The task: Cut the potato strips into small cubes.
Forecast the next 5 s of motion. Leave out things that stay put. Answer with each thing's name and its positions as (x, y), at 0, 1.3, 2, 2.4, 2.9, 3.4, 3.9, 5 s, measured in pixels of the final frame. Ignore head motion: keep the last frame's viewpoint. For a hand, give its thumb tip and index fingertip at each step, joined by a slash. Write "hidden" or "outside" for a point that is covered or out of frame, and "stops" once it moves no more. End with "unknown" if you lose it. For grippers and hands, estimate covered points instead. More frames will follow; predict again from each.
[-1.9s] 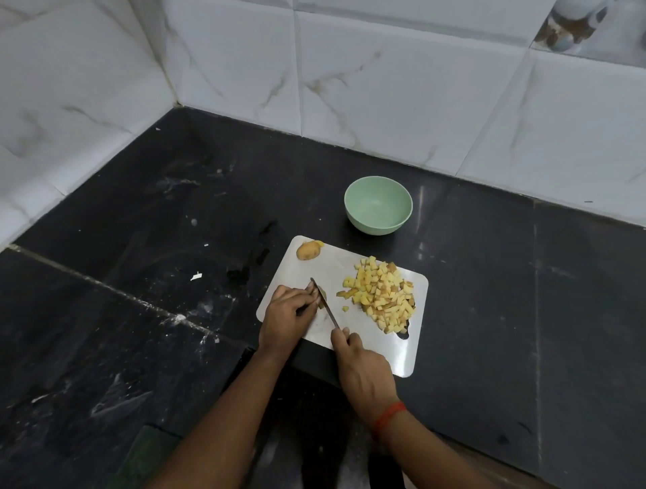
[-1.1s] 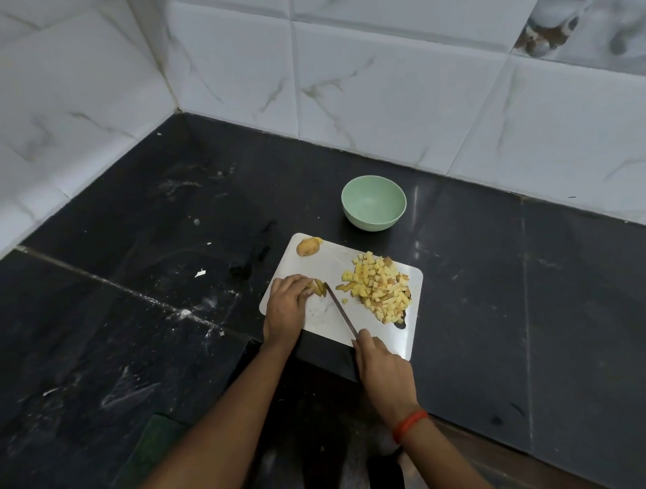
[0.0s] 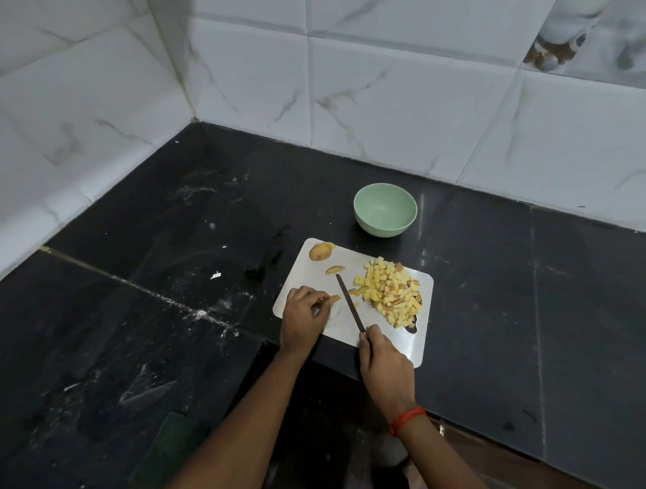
kitchen knife: (355, 314) (349, 318) (348, 323) (346, 318) (339, 312) (347, 317) (339, 313) (338, 312)
right hand: (364, 336)/(369, 346) (359, 342)/(367, 351) (361, 370)/(365, 360) (356, 347)/(365, 352) (353, 364)/(353, 343) (354, 347)/(363, 351) (350, 361)/(351, 345) (346, 346)/(353, 345)

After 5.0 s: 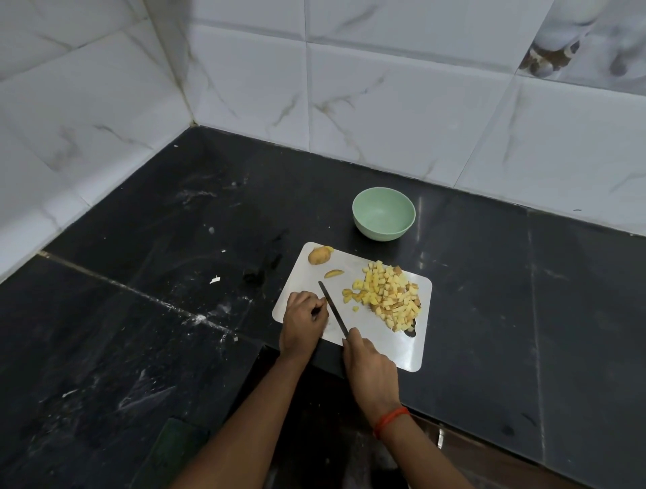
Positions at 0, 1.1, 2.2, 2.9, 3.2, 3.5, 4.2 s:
kitchen knife: (337, 317) (371, 301) (363, 304) (344, 298) (344, 300) (348, 311) (348, 309)
thin potato strip: (334, 273) (336, 274) (331, 286) stops
left hand: (324, 305)/(322, 313) (339, 286)/(341, 280) (330, 287)/(328, 284) (335, 295)/(334, 293) (334, 293)/(333, 289) stops
right hand: (346, 350)/(352, 349) (375, 325)/(379, 333) (366, 322)/(372, 322) (349, 336)/(354, 325) (353, 339)/(355, 325) (362, 358)/(363, 336) (354, 331)/(359, 332)

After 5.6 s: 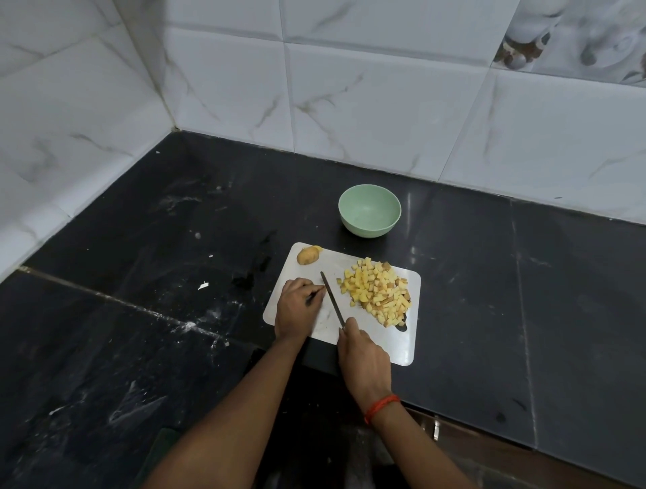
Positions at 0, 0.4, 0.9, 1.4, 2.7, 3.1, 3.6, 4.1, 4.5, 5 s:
kitchen knife: (337, 310) (334, 305) (342, 308) (333, 305) (358, 302) (359, 293) stops
oval potato piece with skin: (308, 256) (308, 256) (308, 256) (308, 256) (308, 256) (309, 253) (314, 253) (315, 261) (322, 260) (310, 261)
yellow potato slice: (318, 249) (318, 249) (318, 249) (318, 249) (318, 249) (318, 249) (322, 251) (323, 265) (327, 266) (328, 295)
left hand: (321, 290)/(320, 288) (321, 292)/(320, 289) (321, 292)/(319, 290) (320, 294)/(319, 292) (296, 282)/(303, 276) (317, 251)/(304, 241) (316, 257)/(314, 249) (317, 270)/(321, 258) (329, 261)/(333, 256) (331, 289)/(331, 289)
right hand: (342, 331)/(347, 334) (343, 331)/(345, 325) (348, 331)/(355, 336) (340, 332)/(344, 329) (361, 323)/(367, 322) (365, 313)/(370, 320) (367, 315)/(372, 327) stops

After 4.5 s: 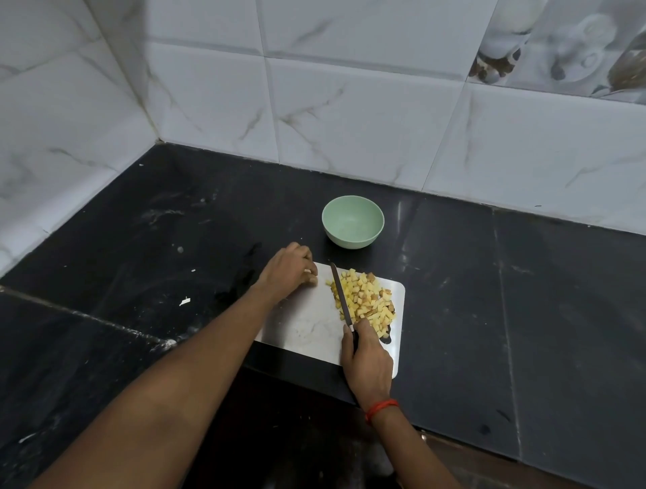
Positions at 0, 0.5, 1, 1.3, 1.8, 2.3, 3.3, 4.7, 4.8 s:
kitchen knife: (345, 307) (344, 305) (346, 308) (345, 308) (345, 308) (329, 313) (333, 343) (330, 339) (333, 347)
oval potato piece with skin: (306, 272) (293, 274) stops
yellow potato slice: (311, 278) (312, 309) (308, 320) (313, 317) (322, 308) stops
left hand: (312, 274)/(316, 268) (314, 302)/(314, 302) (308, 315)/(316, 304) (307, 321)/(316, 307) (322, 307)/(328, 299) (318, 309)/(316, 299) (315, 306)/(313, 306) stops
right hand: (349, 329)/(354, 340) (349, 329)/(356, 340) (350, 329)/(356, 341) (352, 330)/(356, 338) (352, 328)/(357, 334) (335, 333)/(338, 330) (343, 386)/(342, 371) (340, 373)/(337, 360) (344, 386)/(341, 374)

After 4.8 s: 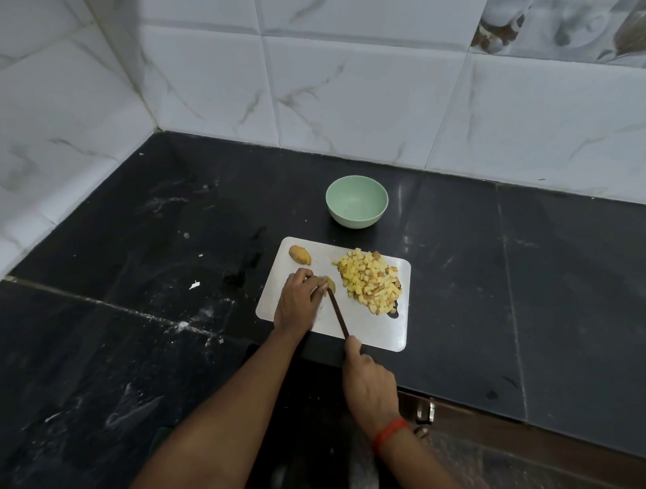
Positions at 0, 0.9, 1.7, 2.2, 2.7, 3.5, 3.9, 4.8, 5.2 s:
kitchen knife: (342, 323) (339, 301) (334, 309) (331, 321) (327, 311) (360, 294) (355, 298) (347, 304) (340, 309)
yellow potato slice: (327, 285) (316, 292) (311, 295) (310, 294) (310, 296) hidden hidden hidden hidden
curved potato strip: hidden (331, 285) (331, 285) (331, 285) (331, 285) (332, 283) (321, 278) (314, 293) (315, 294)
left hand: (321, 285)/(319, 283) (313, 294)/(309, 295) (313, 297)/(310, 294) (313, 294)/(311, 296) (315, 295)/(312, 298) (324, 284)/(327, 274) (319, 277)/(318, 274) (311, 296)/(308, 290) (310, 296)/(309, 286)
right hand: (354, 360)/(351, 348) (345, 321)/(350, 324) (341, 337)/(347, 337) (340, 352)/(342, 342) (333, 334)/(337, 331) (368, 316)/(371, 322) (364, 317)/(368, 322) (353, 322)/(359, 327) (349, 325)/(355, 330)

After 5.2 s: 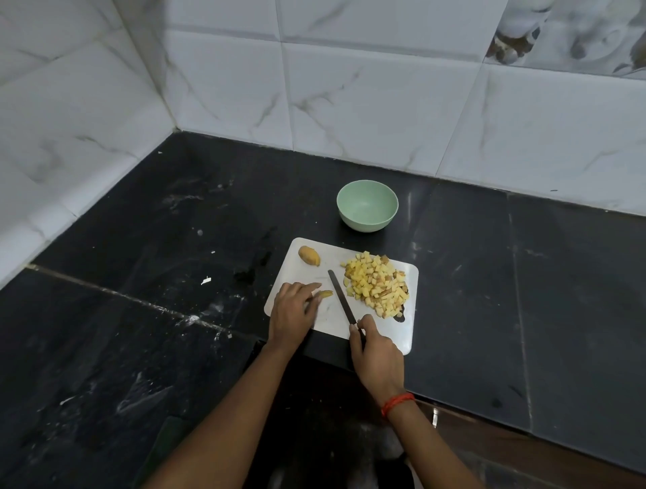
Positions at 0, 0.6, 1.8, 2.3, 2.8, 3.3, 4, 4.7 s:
kitchen knife: (347, 310) (347, 310) (330, 311) (335, 310) (327, 309) (352, 302) (346, 301) (351, 310)
small potato strip: hidden (325, 298) (313, 298) (312, 297) (310, 295) hidden hidden hidden
left hand: (318, 296)/(317, 287) (323, 301)/(318, 290) (314, 299)/(312, 299) (312, 298)/(309, 295) (315, 297)/(311, 302) (328, 302)/(326, 299) (320, 287)/(318, 284) (317, 287)/(316, 289)
right hand: (356, 326)/(361, 332) (355, 329)/(362, 336) (338, 329)/(342, 329) (341, 337)/(348, 339) (336, 330)/(341, 333) (360, 326)/(364, 334) (354, 321)/(360, 326) (357, 332)/(364, 342)

